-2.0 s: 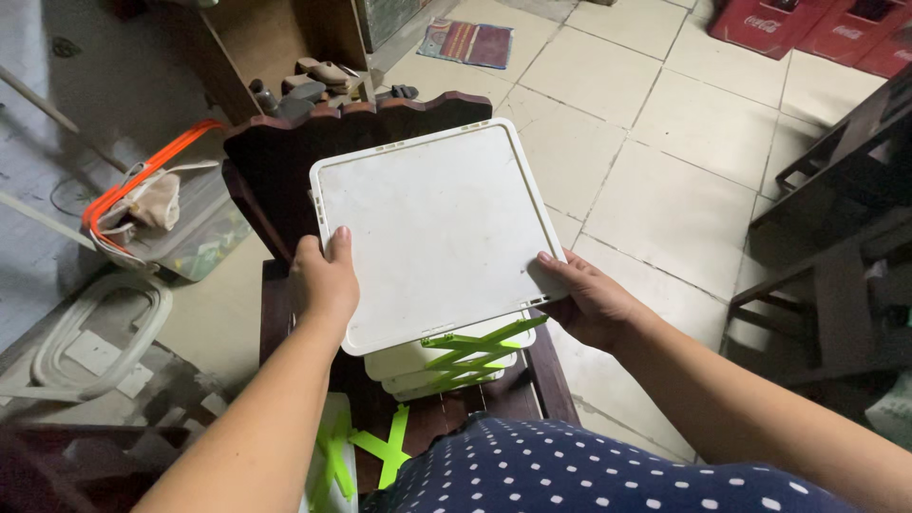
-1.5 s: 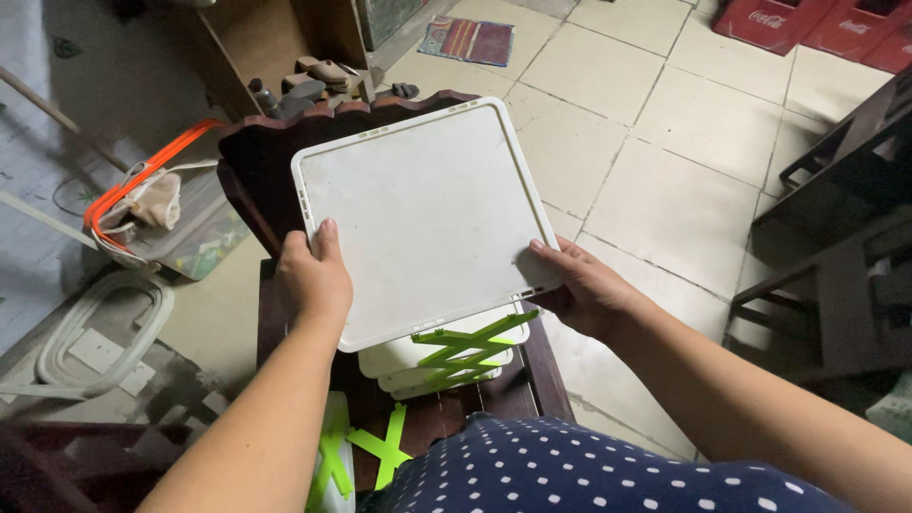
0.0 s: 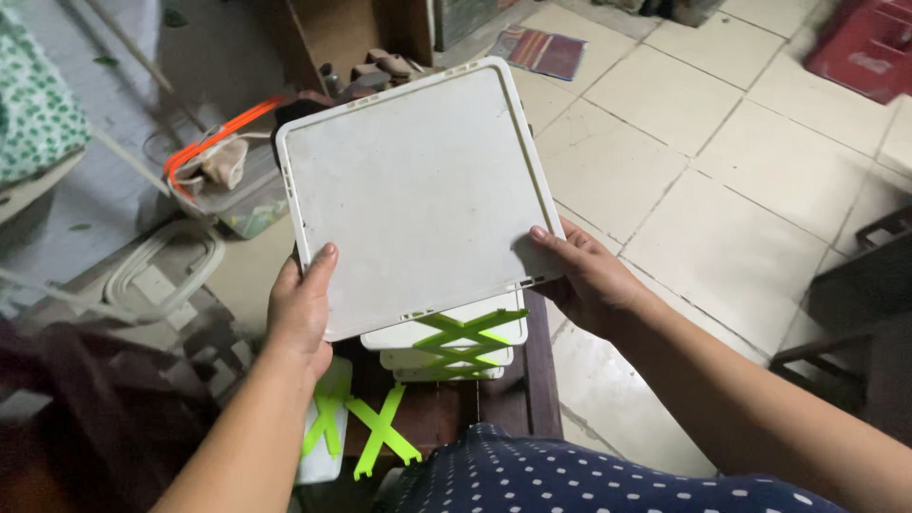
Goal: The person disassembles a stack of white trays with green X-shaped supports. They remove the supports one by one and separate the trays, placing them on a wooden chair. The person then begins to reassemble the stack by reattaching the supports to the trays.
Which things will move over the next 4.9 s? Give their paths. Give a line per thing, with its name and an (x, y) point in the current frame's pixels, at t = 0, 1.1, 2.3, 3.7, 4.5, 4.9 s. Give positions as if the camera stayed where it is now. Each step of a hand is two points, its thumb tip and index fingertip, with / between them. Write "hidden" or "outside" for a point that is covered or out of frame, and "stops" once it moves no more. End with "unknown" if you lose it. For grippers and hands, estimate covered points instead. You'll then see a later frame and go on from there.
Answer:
white plastic tray: (419, 197) (122, 329) (245, 361) (293, 393) (244, 482) (244, 482)
white tray rack with green X supports: (453, 339) (437, 297) (428, 289) (425, 298) (428, 302) (421, 321)
left hand: (329, 245)/(333, 244) (22, 356)/(53, 329) (230, 365)/(220, 362) (273, 365)/(255, 343) (392, 330)/(389, 302) (400, 329)/(394, 314)
right hand: (533, 229)/(525, 230) (506, 303)/(506, 288) (489, 309)/(485, 301) (478, 310)/(476, 301) (478, 314)/(475, 304) (446, 346)/(447, 334)

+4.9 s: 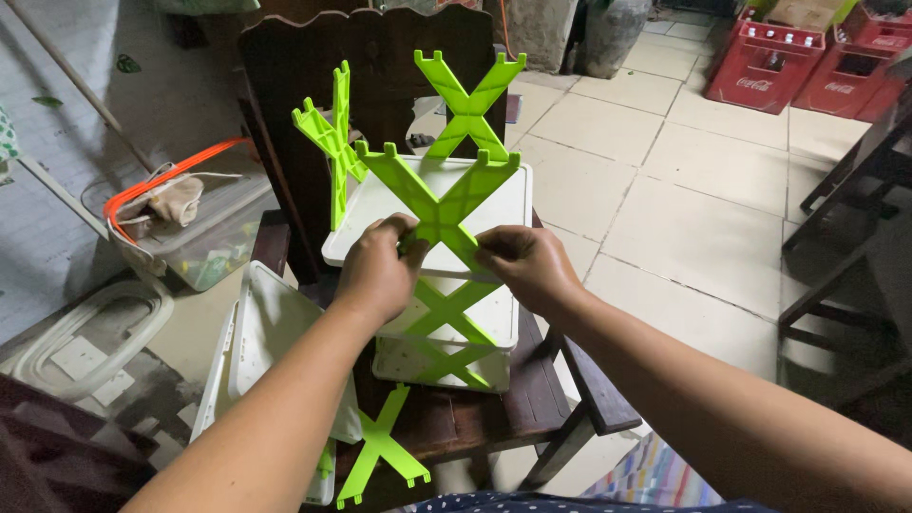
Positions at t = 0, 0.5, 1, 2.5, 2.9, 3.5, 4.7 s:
left hand: (424, 243)/(414, 231) (443, 243)/(428, 223) (444, 230)/(449, 218) (446, 228)/(448, 214) (451, 189)/(452, 204) (451, 179)/(447, 199) (467, 282)/(452, 276)
right hand: (478, 256)/(475, 248) (499, 287)/(500, 272) (494, 290)/(500, 283) (492, 288)/(497, 277) (486, 288)/(503, 277) (486, 287)/(502, 277) (481, 286)/(495, 278)

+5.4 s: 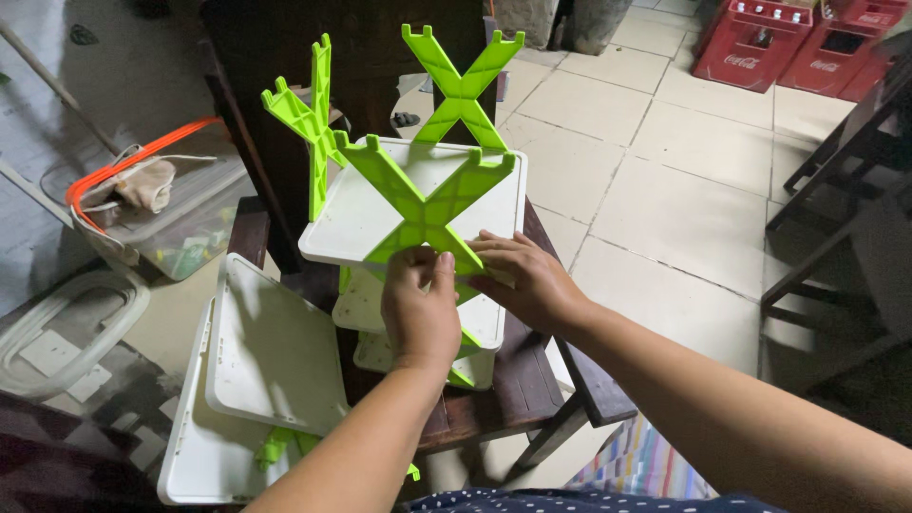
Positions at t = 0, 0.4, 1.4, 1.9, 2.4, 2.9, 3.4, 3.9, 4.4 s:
left hand: (449, 254)/(435, 255) (443, 242)/(453, 236) (436, 249)/(447, 226) (417, 261)/(418, 255) (377, 241)/(379, 232) (380, 237)/(383, 231) (387, 246)/(376, 237) (410, 253)/(396, 258) (438, 243)/(445, 251)
right hand: (472, 285)/(463, 259) (471, 281)/(460, 256) (464, 282)/(458, 256) (458, 284)/(457, 258) (450, 263)/(465, 266) (452, 261)/(450, 261) (449, 263)/(452, 265) (504, 249)/(511, 246) (483, 261)/(486, 274)

